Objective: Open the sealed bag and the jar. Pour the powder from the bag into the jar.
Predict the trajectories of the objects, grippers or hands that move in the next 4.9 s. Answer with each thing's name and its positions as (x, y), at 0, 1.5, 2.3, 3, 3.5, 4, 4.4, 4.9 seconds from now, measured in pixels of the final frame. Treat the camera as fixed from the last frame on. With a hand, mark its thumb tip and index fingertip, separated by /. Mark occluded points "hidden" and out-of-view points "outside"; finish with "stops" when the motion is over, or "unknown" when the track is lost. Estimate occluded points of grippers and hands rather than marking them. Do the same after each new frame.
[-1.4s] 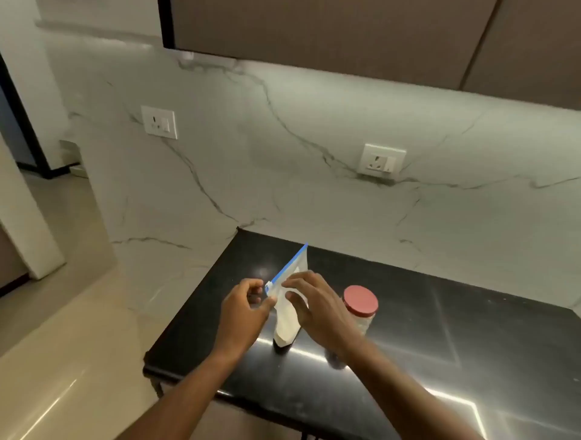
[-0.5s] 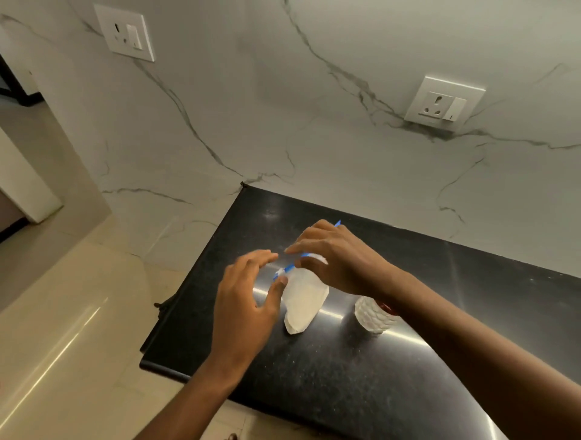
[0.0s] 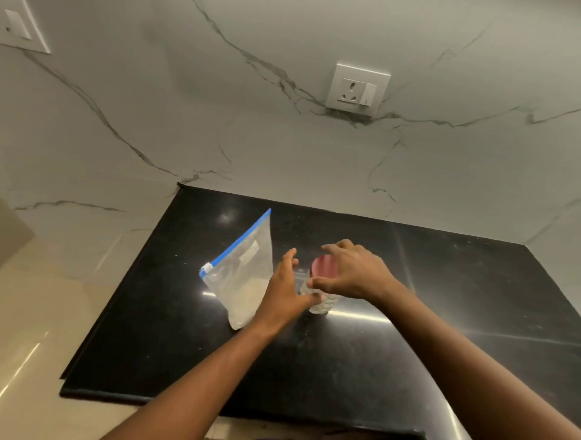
clear zip bag with blue seal: (243, 270) (243, 270) (243, 270) (244, 285) (245, 274) (245, 275) (242, 277) (253, 266)
red jar lid: (325, 268) (377, 254) (367, 314) stops
left hand: (328, 295)/(298, 249) (344, 308)/(325, 264) (264, 287)/(253, 284) (207, 277)/(200, 269) (204, 281)/(203, 275) (235, 240)/(236, 240) (224, 228)/(225, 224) (217, 233)/(236, 224)
right hand: (308, 281)/(324, 245) (362, 275)/(373, 241) (301, 266)/(303, 261) (208, 271)/(200, 266) (266, 223)/(257, 215) (261, 234)/(242, 218) (266, 253)/(263, 249) (275, 247)/(270, 243)

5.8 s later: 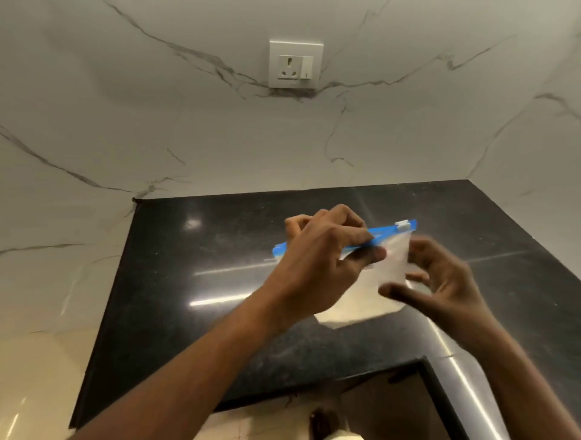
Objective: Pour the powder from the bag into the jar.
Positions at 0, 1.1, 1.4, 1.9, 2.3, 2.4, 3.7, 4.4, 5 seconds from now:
clear zip bag with blue seal: (368, 277) (379, 233) (383, 229) (382, 224) (368, 218) (366, 216) (357, 214) (354, 219) (361, 225)
left hand: (377, 250)/(378, 247) (355, 201)/(353, 207) (344, 201)/(345, 204) (329, 201)/(330, 208) (310, 203)/(313, 209) (308, 202)/(310, 208) (300, 206)/(304, 214) (328, 194)/(307, 165) (348, 204)/(351, 197)
right hand: (383, 289)/(389, 244) (431, 238)/(422, 238) (439, 230)/(425, 227) (430, 209)/(419, 213) (406, 191)/(400, 202) (399, 189)/(404, 200) (372, 172)/(366, 182) (368, 184)/(363, 192) (376, 197)/(376, 204)

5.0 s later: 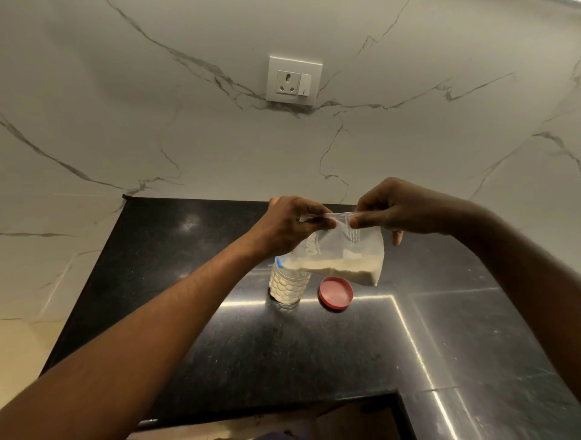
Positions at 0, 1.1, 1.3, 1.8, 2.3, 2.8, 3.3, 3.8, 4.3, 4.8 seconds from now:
clear zip bag with blue seal: (338, 247) (327, 237) (326, 235) (315, 226) (314, 227) (310, 229) (307, 227) (308, 230) (308, 230) (301, 228)
left hand: (327, 224)/(332, 217) (283, 217)/(257, 197) (275, 230)/(277, 223) (273, 235)/(271, 226) (272, 243)/(268, 231) (270, 246)/(265, 235) (269, 244)/(262, 236) (267, 249)/(263, 237) (263, 250)/(263, 238) (263, 252)/(262, 239)
right hand: (354, 220)/(355, 227) (365, 231)/(361, 236) (361, 219)/(361, 224) (361, 216)/(360, 208) (349, 207)/(351, 204) (330, 203)/(346, 210) (316, 197)/(323, 202) (331, 210)/(329, 202) (367, 235)/(365, 220) (357, 233)/(358, 219)

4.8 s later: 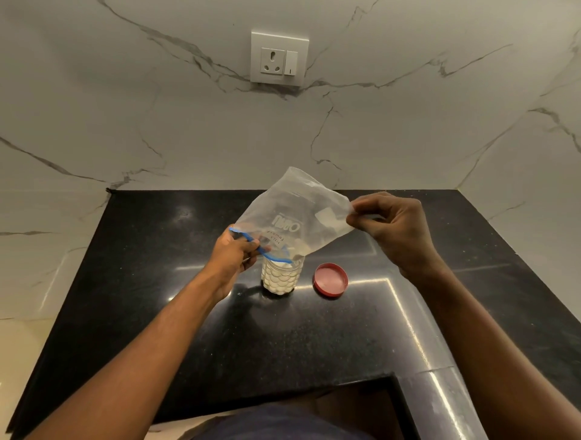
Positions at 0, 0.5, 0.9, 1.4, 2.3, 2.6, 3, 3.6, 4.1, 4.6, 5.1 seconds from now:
clear zip bag with blue seal: (292, 216) (294, 206) (292, 212) (292, 203) (282, 212) (283, 221) (295, 208) (293, 212) (283, 220) (313, 194) (316, 188)
left hand: (254, 243)/(253, 229) (254, 244)/(252, 226) (254, 243)/(251, 229) (265, 247)/(259, 232) (266, 252)/(259, 227) (269, 250)/(261, 224) (269, 249)/(256, 216) (265, 250)/(258, 219) (268, 246)/(259, 222) (276, 234)/(257, 210) (270, 216)/(270, 207)
right hand: (349, 219)/(349, 205) (321, 227)/(345, 185) (307, 243)/(319, 211) (306, 237)/(311, 218) (298, 242)/(303, 218) (298, 236)/(302, 227) (300, 235)/(308, 213) (298, 239)/(309, 214) (287, 246)/(302, 214) (323, 219)/(318, 213) (323, 219)/(313, 207)

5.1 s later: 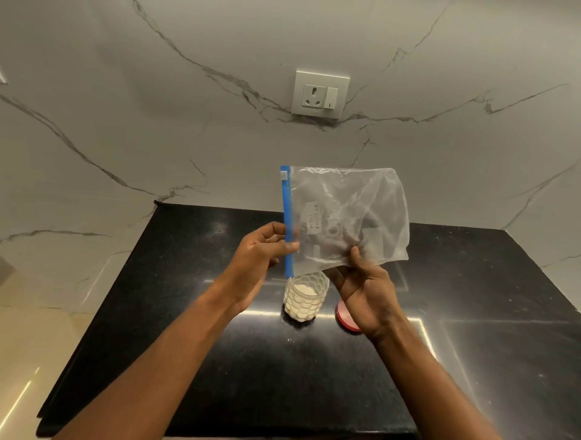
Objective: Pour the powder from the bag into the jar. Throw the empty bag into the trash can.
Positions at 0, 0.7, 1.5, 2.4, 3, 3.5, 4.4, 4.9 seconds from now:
clear zip bag with blue seal: (345, 218) (185, 273) (176, 303) (214, 284) (208, 264) (190, 287) (166, 301) (47, 286)
left hand: (297, 241)/(298, 232) (155, 266)/(152, 243) (170, 264)/(178, 244) (141, 233)/(146, 229) (194, 269)/(197, 261) (184, 306)/(189, 282) (170, 323)/(143, 302) (43, 284)/(64, 278)
right hand: (350, 250)/(341, 236) (182, 243)/(185, 228) (187, 252)/(179, 252) (257, 206)/(249, 213) (227, 258)/(235, 238) (231, 284)/(225, 257) (165, 310)/(174, 288) (51, 314)/(62, 272)

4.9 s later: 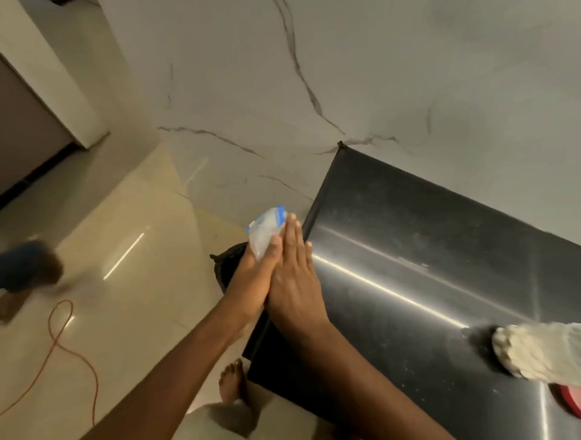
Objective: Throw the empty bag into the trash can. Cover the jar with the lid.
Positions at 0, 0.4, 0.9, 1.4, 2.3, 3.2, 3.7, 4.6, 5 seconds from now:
clear zip bag with blue seal: (267, 231) (235, 256) (244, 267) (216, 262) hidden hidden hidden hidden hidden
red jar lid: (572, 399) (572, 399) (572, 399) (572, 399) (572, 399) outside (578, 346) (572, 345) outside
left hand: (280, 238)/(282, 228) (237, 244)/(231, 254) (248, 258)/(233, 267) (231, 271)/(233, 271) (519, 393)/(505, 335) outside/(559, 341) outside/(564, 348) outside/(552, 337) outside/(557, 343)
right hand: (266, 263)/(286, 222) (244, 245)/(247, 242) (254, 263)/(257, 255) (231, 249)/(235, 250) (580, 412)/outside outside outside outside (578, 342)/outside

